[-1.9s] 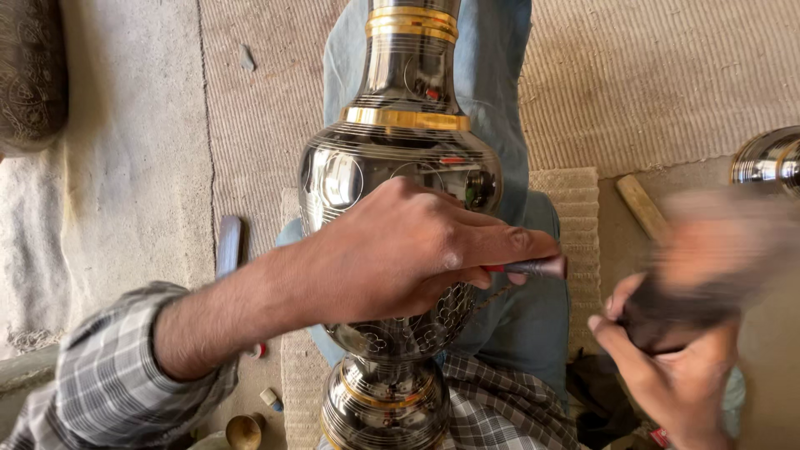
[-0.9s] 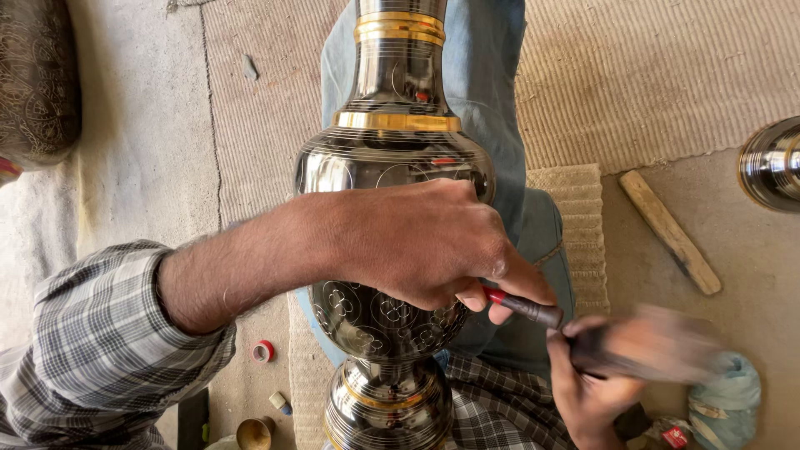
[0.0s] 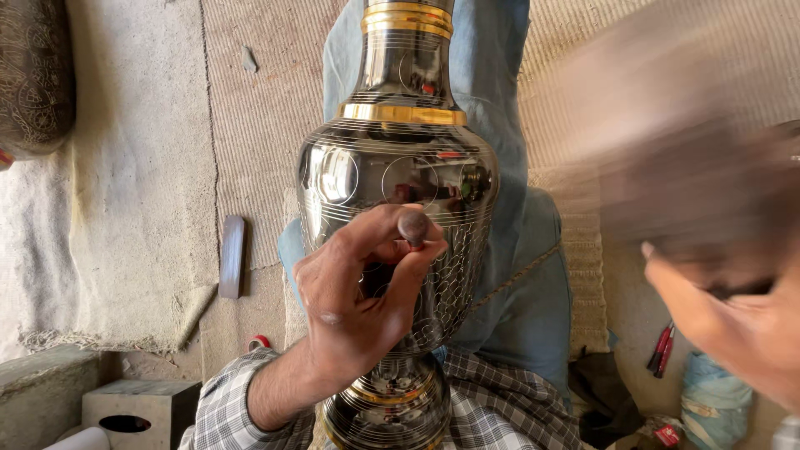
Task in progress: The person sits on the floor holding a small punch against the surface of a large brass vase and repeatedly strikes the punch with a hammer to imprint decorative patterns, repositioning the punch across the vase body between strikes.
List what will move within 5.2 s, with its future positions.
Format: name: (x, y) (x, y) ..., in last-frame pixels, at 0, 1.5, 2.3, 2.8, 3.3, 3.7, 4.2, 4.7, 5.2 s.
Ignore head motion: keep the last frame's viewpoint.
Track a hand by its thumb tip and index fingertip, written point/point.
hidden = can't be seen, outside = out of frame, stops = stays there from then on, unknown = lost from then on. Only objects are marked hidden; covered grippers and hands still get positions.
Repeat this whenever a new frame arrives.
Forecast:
small metal punch with red band: (414, 233) (518, 283) (389, 259) (442, 249) (495, 239) (518, 265) (525, 276) (523, 268) (446, 245)
dark wooden block mallet: (681, 175) (664, 335) (554, 250) (523, 290) (661, 239) (656, 269) (579, 306) (621, 290) (556, 244)
left hand: (432, 239)/(410, 207) (494, 294)/(553, 282) (421, 251)/(375, 233) (413, 263)/(394, 257) (466, 257)/(501, 218) (472, 268)/(536, 255) (497, 271)/(543, 263) (465, 249)/(532, 250) (445, 246)/(458, 215)
right hand: (663, 255)/(643, 187) (562, 335)/(613, 314) (605, 279)/(605, 225) (666, 290)/(592, 231) (640, 278)/(662, 227) (582, 319)/(602, 294) (538, 336)/(595, 294) (567, 321)/(638, 284) (623, 267)/(640, 207)

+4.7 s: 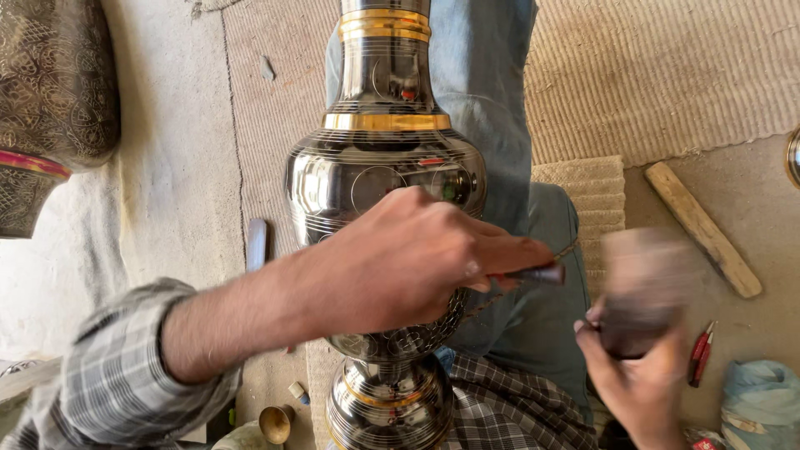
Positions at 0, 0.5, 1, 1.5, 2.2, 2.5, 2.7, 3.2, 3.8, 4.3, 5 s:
small metal punch with red band: (521, 273) (432, 252) (464, 246) (495, 240) (527, 252) (530, 272) (529, 264) (495, 222) (385, 240) (447, 238) (526, 237)
dark wooden block mallet: (641, 294) (559, 247) (540, 266) (731, 211) (597, 293) (631, 303) (611, 294) (698, 205) (568, 209) (558, 237) (597, 261)
left hand: (461, 253)/(531, 254) (434, 252)/(443, 221) (417, 273)/(393, 262) (460, 250)/(496, 218) (497, 262)/(536, 243) (506, 280)/(551, 269) (483, 260)/(527, 258) (450, 243)/(497, 196) (424, 244)/(394, 229) (427, 245)/(415, 221) (478, 233)/(549, 212)
right hand: (583, 325)/(660, 287) (634, 270)/(647, 207) (673, 261)/(577, 208) (658, 288)/(662, 230) (562, 335)/(608, 287) (558, 334)/(619, 300) (565, 326)/(611, 294) (624, 285)/(652, 221) (693, 242)/(638, 173) (690, 254)/(610, 207) (579, 313)/(627, 254)

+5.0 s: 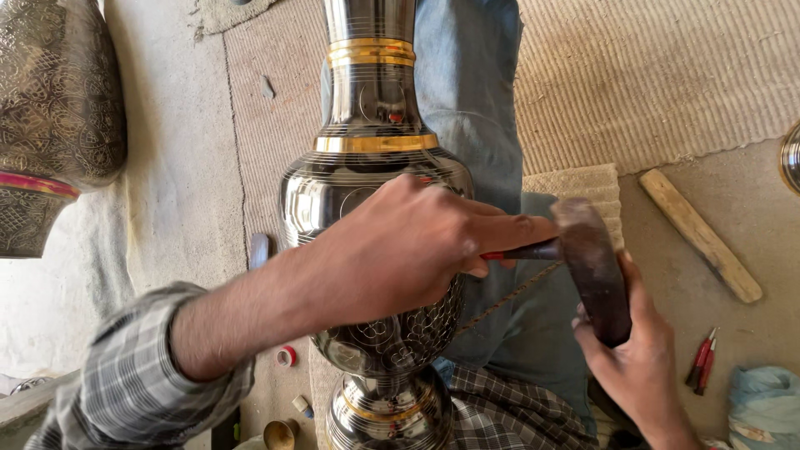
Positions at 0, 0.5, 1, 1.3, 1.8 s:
small metal punch with red band: (518, 251) (515, 246) (427, 237) (384, 273) hidden
dark wooden block mallet: (594, 271) (601, 261) (634, 152) (584, 214) (554, 278)
left hand: (470, 248)/(539, 226) (463, 242)/(531, 218) (428, 247)/(419, 202) (398, 269)/(376, 247) (411, 272)/(354, 256)
right hand: (578, 324)/(624, 264) (599, 309)/(635, 268) (661, 249)/(648, 162) (679, 242)/(635, 161) (681, 272)/(567, 247)

